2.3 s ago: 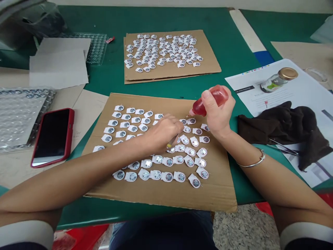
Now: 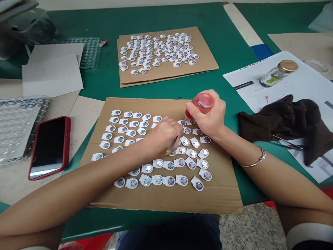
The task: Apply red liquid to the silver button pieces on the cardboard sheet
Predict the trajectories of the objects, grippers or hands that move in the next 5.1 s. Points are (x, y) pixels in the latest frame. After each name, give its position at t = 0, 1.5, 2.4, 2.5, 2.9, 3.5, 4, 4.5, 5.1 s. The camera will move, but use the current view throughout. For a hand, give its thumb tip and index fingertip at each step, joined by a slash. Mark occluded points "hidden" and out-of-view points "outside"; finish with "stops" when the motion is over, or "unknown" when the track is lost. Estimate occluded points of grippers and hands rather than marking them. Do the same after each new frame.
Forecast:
red liquid squeeze bottle: (200, 106) (206, 108) (204, 112) (204, 112) (204, 111) (205, 111) (204, 112) (202, 112) (201, 113)
metal tweezers with yellow end: (173, 144) (167, 131) (167, 131) (167, 131) (167, 131) (167, 130) (165, 125) stops
left hand: (175, 136)/(177, 139) (176, 129)/(180, 132) (177, 128)/(181, 131) (177, 128)/(181, 130) (177, 128)/(181, 130) (176, 128)/(181, 130) (179, 125)/(180, 127) stops
right hand: (186, 106)/(196, 100) (193, 108)/(202, 102) (189, 113)/(199, 105) (189, 113)/(199, 105) (191, 113)/(200, 104) (190, 113)/(199, 105) (190, 112)/(199, 106) stops

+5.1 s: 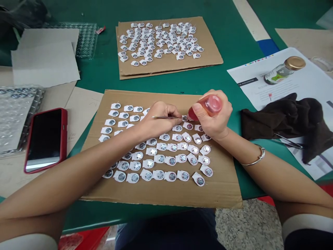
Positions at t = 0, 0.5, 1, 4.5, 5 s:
red liquid squeeze bottle: (207, 108) (206, 108) (241, 88) (284, 101) (264, 94)
right hand: (192, 108)/(202, 101) (191, 109)/(201, 102) (240, 80)/(235, 83) (322, 81)/(303, 96) (306, 64)/(265, 91)

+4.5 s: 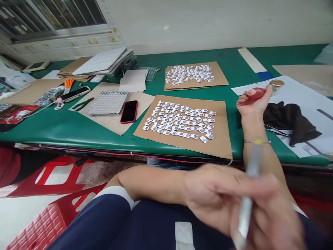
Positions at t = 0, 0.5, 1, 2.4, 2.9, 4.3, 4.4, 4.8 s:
red liquid squeeze bottle: (254, 95) (240, 91) (280, 96) (270, 86) (277, 86) (293, 82) (292, 81) (294, 85)
metal tweezers with yellow end: (249, 194) (169, 88) (155, 83) (237, 86) (250, 80) (270, 71) (267, 75) (262, 68)
dark brown cloth: (286, 120) (286, 120) (286, 120) (285, 116) (282, 114) stops
left hand: (248, 159)/(257, 208) (175, 93)/(178, 95) (163, 83)/(165, 93) (243, 94)/(240, 95) (243, 89)/(242, 91) (260, 81)/(259, 80) (259, 82)/(260, 80) (261, 76)/(257, 80)
right hand: (269, 84)/(261, 91) (254, 77)/(240, 90) (298, 83)/(277, 96) (276, 77)/(269, 83) (291, 78)/(276, 83) (302, 73)/(300, 78) (292, 75)/(299, 76) (317, 75)/(293, 82)

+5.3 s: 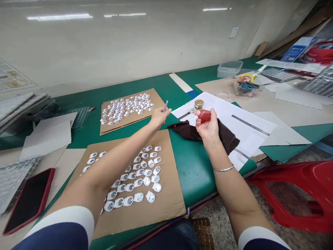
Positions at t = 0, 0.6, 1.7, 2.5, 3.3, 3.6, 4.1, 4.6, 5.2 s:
red liquid squeeze bottle: (204, 115) (191, 124) (158, 124) (137, 129) (129, 134) (130, 130) (139, 130) (137, 132) (135, 137)
metal tweezers with yellow end: (165, 108) (68, 146) (107, 178) (121, 175) (126, 183) (117, 178) (123, 161) (125, 160) (129, 177)
left hand: (172, 109)/(168, 113) (71, 148)/(82, 144) (121, 171)/(124, 166) (128, 171)/(132, 164) (129, 175)/(134, 173) (125, 170)/(128, 169) (130, 161)/(133, 161) (130, 161)/(133, 164) (130, 170)/(134, 169)
right hand: (213, 107)/(202, 110) (198, 113)/(187, 124) (157, 114)/(156, 123) (136, 117)/(136, 128) (126, 126)/(130, 135) (125, 122)/(130, 130) (135, 119)/(139, 130) (131, 123)/(138, 130) (129, 132)/(135, 135)

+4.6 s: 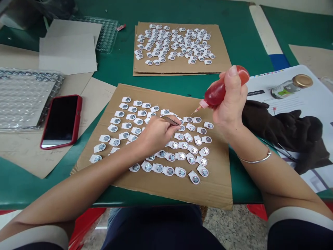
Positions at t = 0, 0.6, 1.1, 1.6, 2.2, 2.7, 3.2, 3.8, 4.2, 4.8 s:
red liquid squeeze bottle: (224, 88) (209, 96) (193, 106) (191, 109) (191, 109) (191, 109) (192, 108) (194, 107) (195, 107) (194, 110)
metal tweezers with yellow end: (171, 121) (174, 144) (180, 168) (180, 169) (181, 170) (181, 170) (180, 170) (179, 169) (178, 168) (176, 163)
left hand: (179, 126)/(180, 131) (177, 138)/(181, 138) (178, 143)/(181, 144) (181, 143)/(182, 144) (179, 143)/(181, 145) (179, 144)/(181, 145) (179, 143)/(182, 143) (178, 142)/(181, 144) (177, 142)/(180, 146) (175, 142)/(178, 147)
right hand: (235, 65)/(223, 86) (207, 83)/(203, 92) (181, 103)/(190, 109) (178, 107)/(188, 112) (178, 108)/(188, 111) (179, 106)/(188, 110) (180, 106)/(189, 108) (181, 105)/(190, 107) (181, 107)/(193, 107) (178, 113)/(189, 109)

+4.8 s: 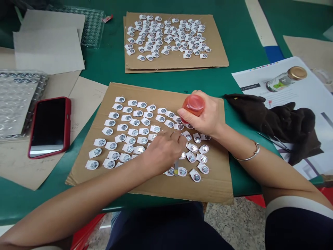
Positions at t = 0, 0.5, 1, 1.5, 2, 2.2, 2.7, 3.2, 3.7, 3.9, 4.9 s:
red liquid squeeze bottle: (193, 108) (220, 118) (213, 123) (209, 123) (208, 127) (208, 127) (208, 127) (207, 127) (206, 126) (206, 127) (240, 77)
metal tweezers with yellow end: (177, 163) (168, 141) (166, 141) (166, 142) (167, 141) (167, 140) (166, 140) (166, 138) (166, 138) (166, 138) (163, 131)
left hand: (174, 142)/(178, 146) (171, 137)/(177, 138) (171, 136)/(178, 137) (172, 136)/(175, 139) (172, 136)/(176, 138) (172, 136)/(173, 139) (172, 135)/(175, 137) (171, 134)/(176, 135) (172, 134)/(178, 135) (172, 134)/(178, 135) (173, 128)/(176, 129)
right hand: (177, 112)/(188, 107) (205, 120)/(218, 103) (199, 121)/(205, 116) (196, 122)/(203, 116) (194, 126)/(202, 121) (194, 126)/(202, 121) (194, 126)/(201, 121) (195, 126)/(201, 120) (194, 125)/(201, 121) (193, 126)/(200, 121) (239, 63)/(235, 73)

